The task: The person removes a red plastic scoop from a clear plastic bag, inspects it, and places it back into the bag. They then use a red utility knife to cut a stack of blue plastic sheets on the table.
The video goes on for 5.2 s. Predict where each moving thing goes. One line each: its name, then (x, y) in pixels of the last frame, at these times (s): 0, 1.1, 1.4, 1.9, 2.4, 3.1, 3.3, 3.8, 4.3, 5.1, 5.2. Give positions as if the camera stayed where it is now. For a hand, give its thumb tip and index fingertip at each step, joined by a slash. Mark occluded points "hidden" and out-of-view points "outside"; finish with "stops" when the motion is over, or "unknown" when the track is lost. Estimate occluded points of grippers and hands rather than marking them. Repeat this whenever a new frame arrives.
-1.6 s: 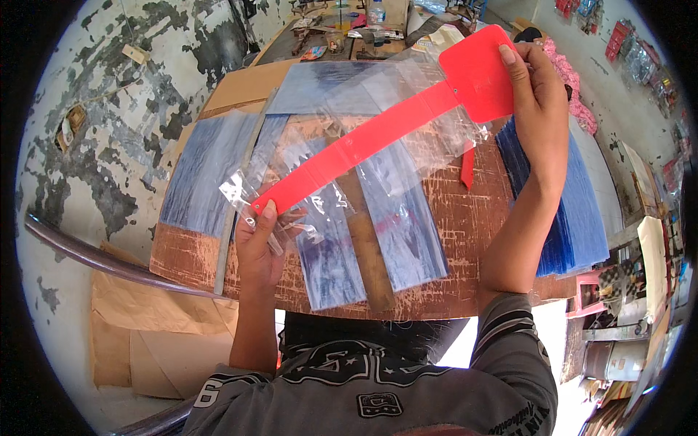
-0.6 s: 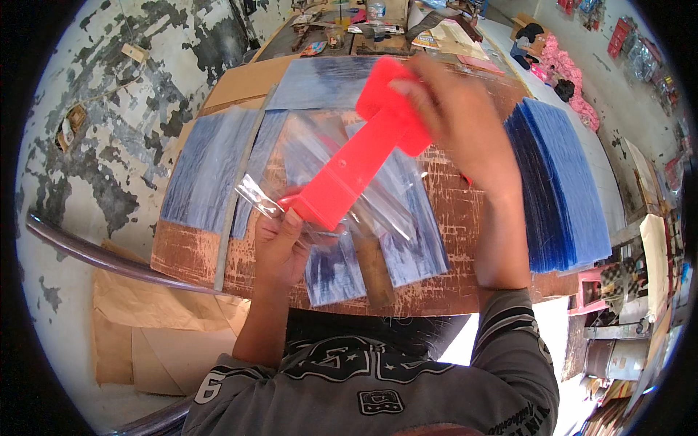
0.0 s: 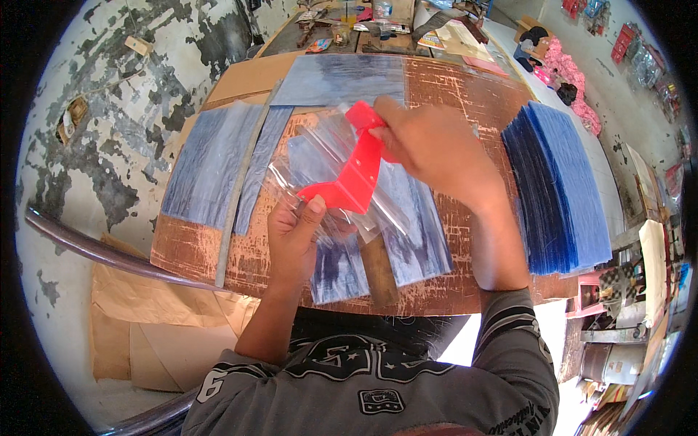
red strip with label card and clear plastic bag: (354, 180) (341, 181) (361, 169) (302, 141) (315, 177) (322, 151) (320, 147) (315, 156) (350, 188) stops
left hand: (317, 198)/(326, 187) (327, 204)/(328, 186) (330, 193)/(346, 167) (247, 200)/(265, 171) (242, 224)/(273, 199) (193, 227)/(223, 205) (184, 222)/(218, 176) (231, 227)/(204, 167) (271, 178)/(242, 144) (242, 196)/(229, 180) (237, 202)/(225, 185)
right hand: (380, 134)/(392, 118) (387, 137)/(392, 100) (379, 138)/(371, 112) (386, 155)/(360, 109) (368, 206)/(333, 151) (362, 164)/(349, 141) (364, 163)/(350, 145) (373, 160)/(360, 147) (393, 175)/(377, 169) (440, 166)/(440, 148) (449, 171)/(448, 150)

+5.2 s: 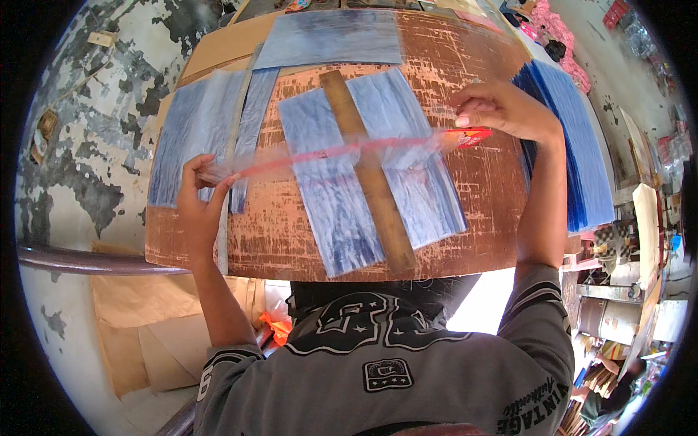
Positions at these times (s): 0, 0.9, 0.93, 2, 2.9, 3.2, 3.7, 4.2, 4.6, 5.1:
red strip with label card and clear plastic bag: (354, 148) (359, 135) (359, 134) (351, 110) (359, 118) stops
left hand: (230, 179)/(214, 163) (240, 170)/(242, 175) (240, 170)/(242, 175) (327, 94)/(320, 76) (340, 93)/(326, 99) (338, 97)/(331, 105) (326, 86)/(331, 90) (332, 89)/(331, 84) (338, 96)/(333, 89) (334, 99)/(329, 94)
right hand: (462, 127)/(456, 105) (460, 127)/(453, 117) (458, 124)/(451, 115) (424, 85)/(419, 77) (430, 91)/(424, 91) (430, 89)/(424, 89) (434, 91)/(429, 89) stops

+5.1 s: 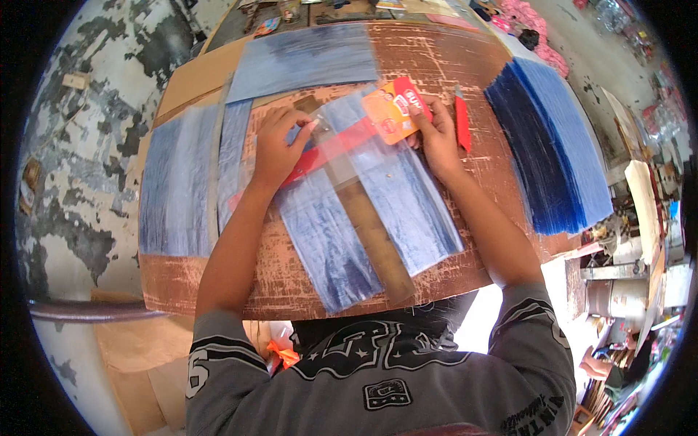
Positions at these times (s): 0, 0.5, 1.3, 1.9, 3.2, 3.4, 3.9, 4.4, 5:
red strip with label card and clear plastic bag: (338, 145) (340, 143) (343, 146) (335, 151) (337, 150) (334, 150) (340, 146) (338, 149) (328, 155)
left hand: (311, 128)/(305, 123) (318, 128)/(307, 124) (326, 144)/(318, 135) (313, 128)/(306, 127) (314, 128)/(308, 127) (315, 128)/(309, 126) (315, 126)/(312, 123) (321, 129)/(312, 125) (321, 128)/(311, 125)
right hand: (414, 106)/(410, 104) (412, 108)/(410, 104) (401, 118)/(398, 117) (402, 121)/(397, 117) (391, 340)/(377, 345) (410, 410)/(385, 424) (374, 415)/(335, 423) (365, 135)/(354, 123) (352, 127)/(342, 111)

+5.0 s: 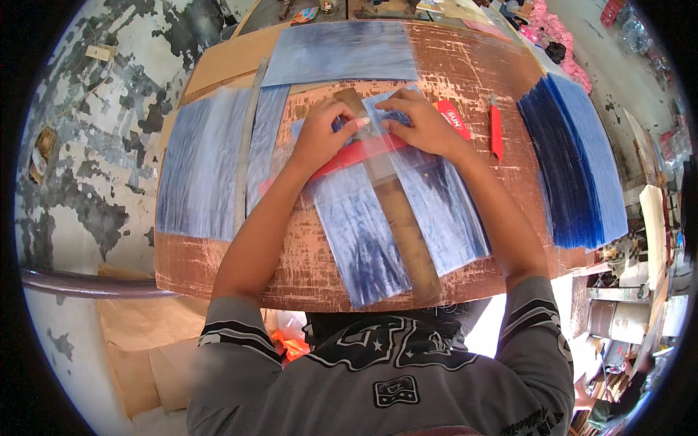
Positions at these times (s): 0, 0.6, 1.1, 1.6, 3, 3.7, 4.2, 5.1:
red strip with label card and clear plastic bag: (365, 149) (375, 144) (375, 141) (374, 141) (375, 143) (385, 141) (387, 136) (378, 138)
left hand: (361, 122)/(350, 117) (343, 106)/(340, 115) (333, 105)/(327, 121) (330, 106)/(319, 126) (390, 111)/(383, 104) (402, 131)/(391, 126) (404, 138)/(395, 133) (385, 115)/(371, 119)
right hand: (391, 124)/(382, 107) (441, 88)/(447, 94) (445, 101)/(435, 96) (447, 93)/(435, 93) (442, 92)/(431, 101) (436, 92)/(429, 102) (443, 84)/(433, 94) (433, 86)/(425, 99)

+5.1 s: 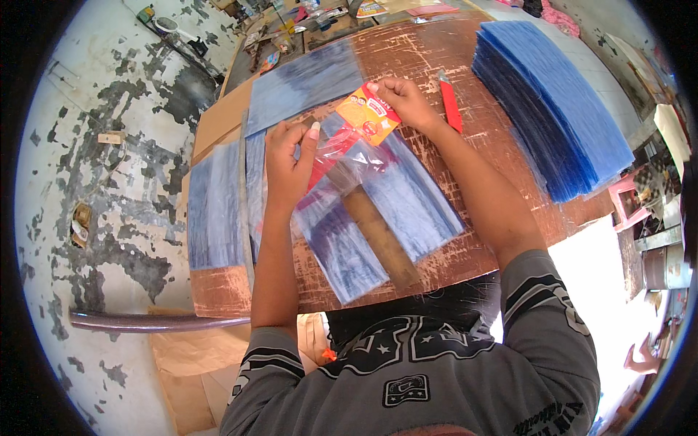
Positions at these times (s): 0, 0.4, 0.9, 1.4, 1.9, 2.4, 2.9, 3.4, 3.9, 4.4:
red strip with label card and clear plastic bag: (330, 153) (327, 154) (323, 151) (332, 124) (346, 109) (348, 110) (351, 112) (349, 116) (346, 118) (348, 110)
left hand: (317, 133)/(312, 140) (314, 134)/(309, 139) (312, 133)/(307, 140) (307, 145)/(288, 125) (280, 172)/(275, 165) (274, 168)/(278, 162) (280, 179)/(281, 172) (287, 179)/(290, 182) (284, 182)/(287, 183) (276, 184)/(279, 183)
right hand: (371, 88)/(371, 102) (375, 85)/(369, 93) (370, 122)/(370, 120) (390, 74)/(384, 75) (431, 52)/(416, 50) (425, 55)/(411, 53) (407, 64)/(401, 60) (401, 69)/(397, 61) stops

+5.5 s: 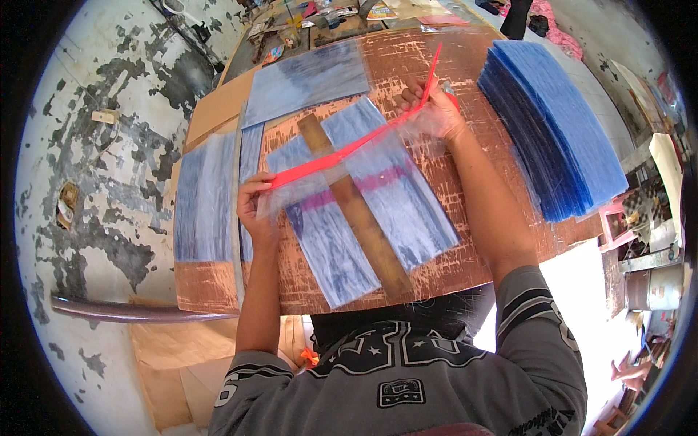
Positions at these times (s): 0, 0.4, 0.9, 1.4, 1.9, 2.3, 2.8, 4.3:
red strip with label card and clear plastic bag: (354, 150) (357, 160) (341, 107) (333, 121) (335, 119) (335, 118) (337, 117) (341, 119)
left hand: (271, 190)/(266, 186) (275, 191)/(275, 191) (260, 180)/(259, 172) (248, 183)/(253, 176) (252, 180)/(258, 173) (251, 181)/(258, 176) (257, 181)/(265, 175) (265, 186)/(267, 173)
right hand: (436, 74)/(420, 94) (437, 72)/(424, 97) (419, 69)/(406, 65) (401, 85)/(392, 79) (400, 87)/(397, 72) (399, 88)/(397, 71) (403, 82)/(398, 70) (410, 77)/(403, 70)

